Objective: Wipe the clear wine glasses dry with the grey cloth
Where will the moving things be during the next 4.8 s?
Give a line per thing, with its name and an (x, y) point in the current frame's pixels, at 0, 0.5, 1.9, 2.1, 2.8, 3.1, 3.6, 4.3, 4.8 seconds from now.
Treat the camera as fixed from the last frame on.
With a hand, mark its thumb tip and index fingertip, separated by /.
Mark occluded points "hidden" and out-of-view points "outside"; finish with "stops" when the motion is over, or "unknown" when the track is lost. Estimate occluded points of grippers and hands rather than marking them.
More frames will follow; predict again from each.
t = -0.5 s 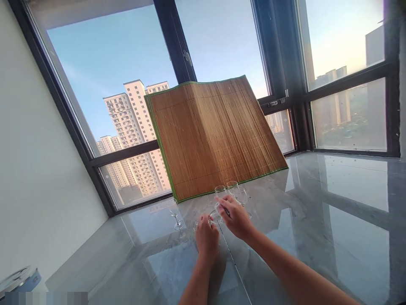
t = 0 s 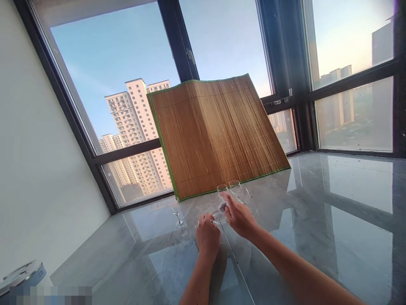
grey cloth: (223, 207) (223, 210) (220, 217) (221, 213) (223, 212) (224, 204) (221, 215) (241, 188) (229, 197)
clear wine glass: (215, 216) (215, 217) hidden (213, 217) (207, 211) (214, 215) (214, 215) (226, 200) (229, 202)
right hand: (228, 207)/(221, 196) (221, 209)/(222, 211) (225, 222)/(223, 199) (224, 217)/(216, 190) (223, 214)/(219, 193) (227, 207)/(225, 190) (227, 216)/(216, 198) (243, 192)/(252, 172) (233, 203)/(236, 181)

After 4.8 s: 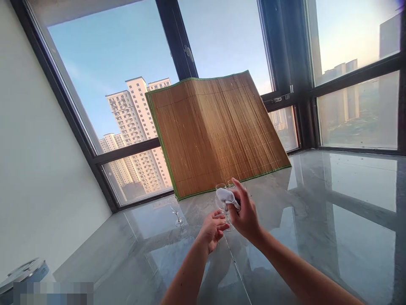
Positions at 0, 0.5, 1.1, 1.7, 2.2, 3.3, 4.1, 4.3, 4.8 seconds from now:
grey cloth: (226, 197) (216, 232) (223, 222) (214, 217) (220, 208) (221, 222) (221, 226) (225, 211) (265, 187)
clear wine glass: (176, 211) (176, 211) (177, 211) (195, 212) (209, 217) (207, 218) (207, 218) (207, 215) (240, 213)
right hand: (230, 203)/(233, 181) (224, 235)/(210, 217) (232, 226)/(222, 216) (219, 223)/(209, 205) (223, 213)/(214, 196) (215, 216)/(211, 200) (211, 220)/(207, 203) (222, 201)/(221, 185) (264, 183)/(269, 178)

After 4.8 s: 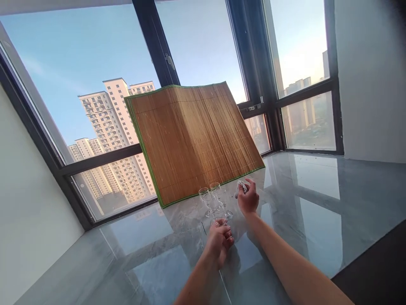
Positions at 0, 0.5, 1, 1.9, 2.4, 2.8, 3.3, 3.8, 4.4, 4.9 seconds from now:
clear wine glass: (214, 208) (214, 208) (214, 208) (212, 211) (179, 214) (168, 217) stops
clear wine glass: (221, 215) (222, 220) (222, 220) (212, 221) (176, 219) (169, 229) stops
clear wine glass: (205, 197) (205, 197) (205, 197) (205, 197) (205, 197) (205, 197) (205, 197) (205, 197) (202, 199) (182, 206)
left hand: (230, 228)/(224, 221) (213, 228)/(212, 226) (225, 229)/(218, 224) (218, 230)/(218, 223) (187, 231)/(190, 227) (178, 232)/(177, 224) (172, 239)/(172, 226) (182, 243)/(180, 256) (213, 218)/(213, 213) (201, 224)/(201, 224)
right hand: (241, 185)/(245, 179) (241, 188)/(243, 183) (238, 189)/(240, 185) (235, 190)/(237, 186) stops

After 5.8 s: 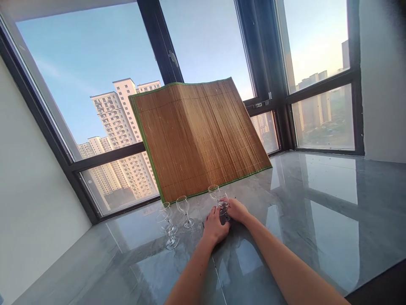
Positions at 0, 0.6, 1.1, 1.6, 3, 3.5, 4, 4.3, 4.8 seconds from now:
grey cloth: (226, 213) (206, 221) (203, 223) (209, 217) (214, 202) (211, 202) (214, 206) (209, 208) (210, 213)
clear wine glass: (214, 194) (196, 209) (187, 218) stops
clear wine glass: (223, 202) (205, 216) (194, 226) (194, 233) (201, 209) (207, 214) (206, 214) (205, 214) (204, 216)
left hand: (227, 222)/(221, 208) (208, 234)/(206, 225) (195, 238)/(193, 227) (192, 243)/(194, 247) (200, 221)/(205, 225) (203, 227)/(205, 236) (202, 228)/(205, 233) (201, 226)/(204, 232) (200, 229)/(202, 230)
right hand: (224, 206)/(219, 205) (204, 222)/(203, 225) (203, 224)/(198, 218) (209, 216)/(205, 207) (213, 199)/(217, 187) (213, 204)/(210, 188) (215, 205)/(210, 199) (215, 210)/(206, 202) (216, 224)/(204, 203)

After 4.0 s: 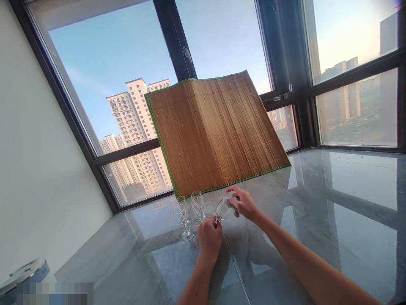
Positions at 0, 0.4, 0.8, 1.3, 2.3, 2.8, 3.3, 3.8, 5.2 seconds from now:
grey cloth: (231, 202) (225, 203) (227, 208) (228, 203) (236, 196) (235, 195) (223, 215) (227, 207) (239, 198)
clear wine glass: (223, 208) (221, 209) (220, 211) (221, 209) (219, 206) (228, 209) (206, 209) (203, 205) (232, 191)
left hand: (218, 222)/(221, 227) (217, 220)/(220, 226) (216, 223)/(218, 224) (220, 220)/(223, 223) (221, 219)/(224, 224) (224, 223)/(227, 225) (215, 212)/(218, 208) (215, 213)/(213, 207) (204, 217)/(196, 219)
right hand: (231, 200)/(226, 194) (232, 205)/(222, 197) (233, 219)/(220, 198) (230, 208)/(224, 193) (232, 194)/(232, 187) (231, 195)/(232, 189) (224, 219)/(216, 209) (227, 209)/(220, 199) (236, 202)/(238, 195)

